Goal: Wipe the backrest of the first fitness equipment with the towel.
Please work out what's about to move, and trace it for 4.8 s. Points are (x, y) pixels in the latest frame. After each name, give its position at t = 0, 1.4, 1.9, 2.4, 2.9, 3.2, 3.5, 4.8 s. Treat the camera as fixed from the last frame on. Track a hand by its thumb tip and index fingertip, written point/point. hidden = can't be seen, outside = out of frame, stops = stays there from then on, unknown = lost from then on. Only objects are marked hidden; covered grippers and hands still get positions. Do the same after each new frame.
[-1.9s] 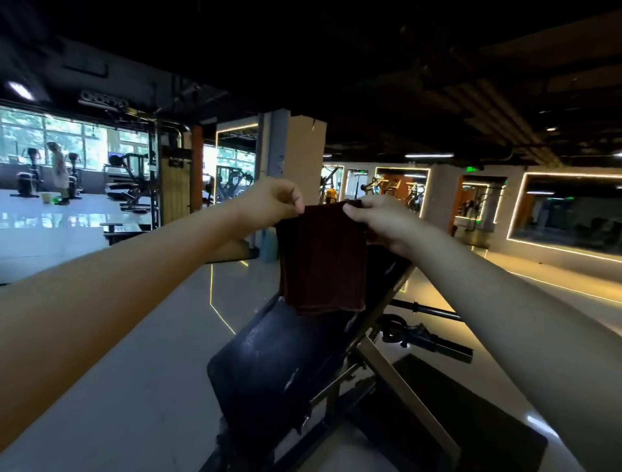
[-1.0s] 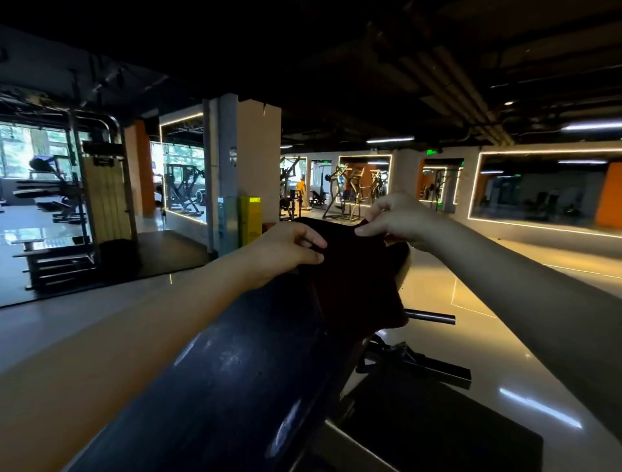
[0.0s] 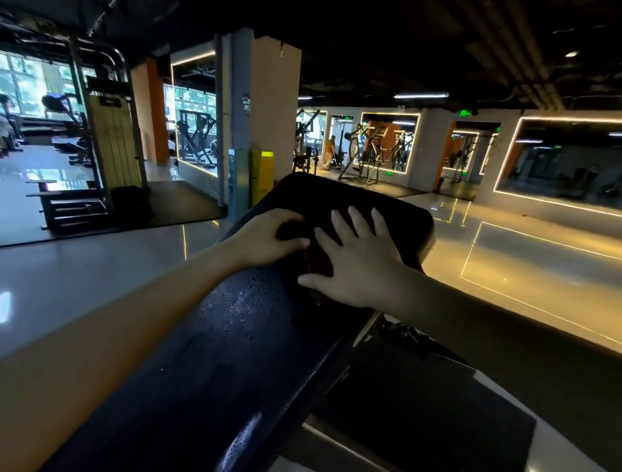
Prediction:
dark maroon towel: (340, 258) (374, 220) (345, 288) (347, 257) (364, 247) (350, 264) (335, 290) (389, 156)
left hand: (308, 242)/(304, 216) (303, 329)/(289, 254) (292, 349)/(288, 257) (294, 354)/(288, 257) (281, 364)/(288, 259) (283, 365)/(288, 260) (288, 342)/(289, 260) (315, 141)/(325, 133)
right hand: (301, 276)/(317, 225) (347, 223)/(337, 199) (334, 308)/(318, 277) (330, 259)/(323, 228) (342, 247)/(333, 218) (326, 261)/(321, 231) (307, 292)/(298, 263) (404, 122)/(418, 110)

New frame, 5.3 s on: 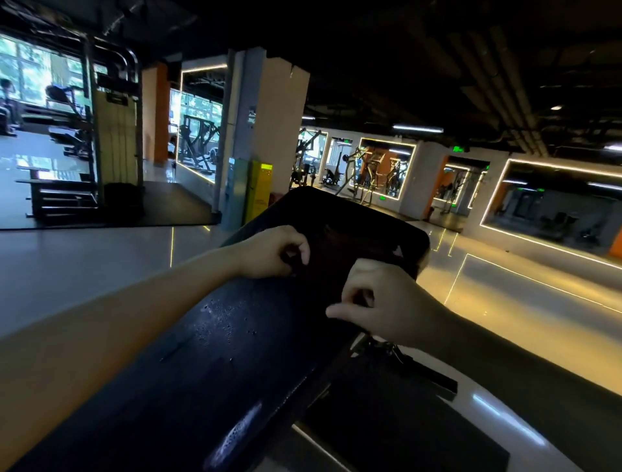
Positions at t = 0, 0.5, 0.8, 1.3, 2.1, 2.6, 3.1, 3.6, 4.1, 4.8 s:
dark maroon towel: (352, 259) (358, 260) (368, 247) (350, 270) (360, 251) (342, 272) (320, 298) (327, 279) (306, 305) (308, 299)
left hand: (289, 274)/(306, 265) (293, 305)/(297, 248) (290, 318)/(296, 260) (285, 343)/(289, 276) (281, 348)/(277, 293) (257, 369)/(268, 293) (235, 391)/(259, 301) (226, 397)/(253, 305) (194, 435)/(236, 322) (181, 450)/(228, 330)
right hand: (324, 308)/(340, 306) (328, 273)/(318, 246) (349, 249)/(341, 226) (324, 284)/(308, 262) (325, 258)/(322, 238) (308, 282)/(306, 260) (283, 313)/(283, 284) (290, 288)/(287, 257) (268, 324)/(264, 295) (273, 306)/(264, 276)

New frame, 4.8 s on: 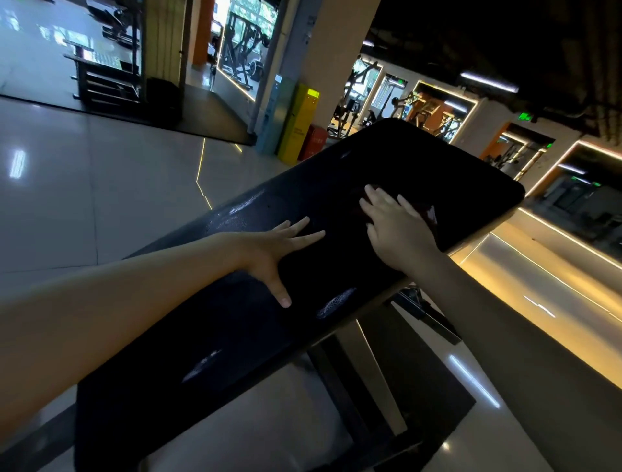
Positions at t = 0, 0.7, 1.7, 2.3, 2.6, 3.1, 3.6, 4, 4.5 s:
dark maroon towel: (398, 219) (369, 255) (360, 264) (339, 299) (387, 257) (332, 303) (298, 334) (312, 304) (295, 285)
left hand: (284, 305)/(322, 229) (271, 313)/(301, 229) (272, 318)/(300, 235) (267, 338)/(297, 250) (265, 339)/(297, 249) (271, 333)/(297, 247) (272, 337)/(301, 273) (299, 249)/(313, 261) (323, 210)/(326, 230)
right hand: (367, 218)/(360, 192) (343, 269)/(334, 251) (330, 271)/(322, 247) (317, 322)/(309, 291) (362, 259)/(354, 227) (310, 316)/(312, 293) (287, 321)/(269, 306) (329, 260)/(310, 266) (337, 313)/(326, 299)

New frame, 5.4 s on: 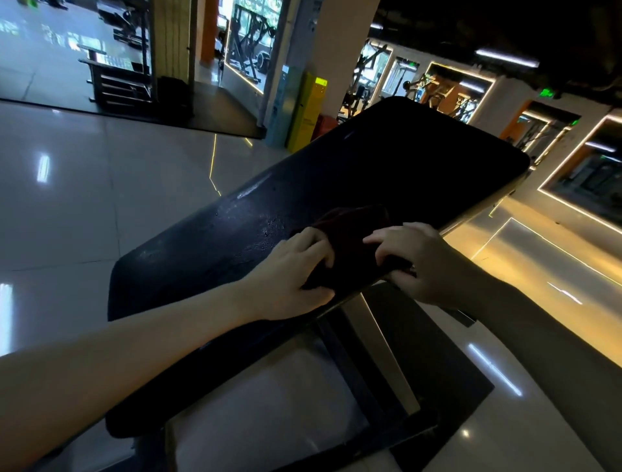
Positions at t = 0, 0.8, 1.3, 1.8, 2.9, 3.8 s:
dark maroon towel: (348, 248) (335, 256) (312, 278) (289, 300) (263, 315) (313, 284)
left hand: (333, 289)/(332, 271) (385, 272)/(380, 223) unknown
right hand: (386, 270)/(375, 263) (379, 238)/(369, 207) (383, 272)/(364, 211) (376, 271)/(368, 219) (375, 272)/(369, 216) (371, 269)/(368, 215)

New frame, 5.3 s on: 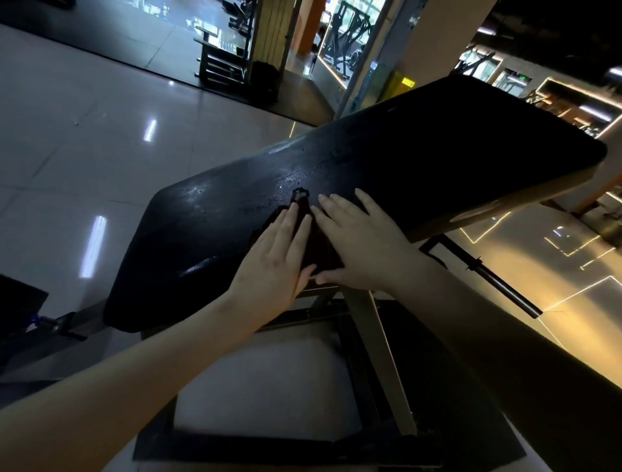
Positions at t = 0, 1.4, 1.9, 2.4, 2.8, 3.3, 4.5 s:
dark maroon towel: (292, 241) (249, 258) (146, 295) (249, 257) (211, 271) (132, 294) (135, 294)
left hand: (312, 261)/(299, 220) (264, 277)/(263, 240) (166, 306)/(158, 270) (276, 260)/(271, 235) (223, 295)/(221, 253) (150, 316)/(142, 277) (153, 302)/(152, 273)
right hand: (310, 272)/(311, 195) (301, 283)/(310, 217) (302, 287)/(316, 222) (302, 280)/(315, 222) (278, 294)/(290, 219) (202, 306)/(192, 245) (251, 310)/(248, 245)

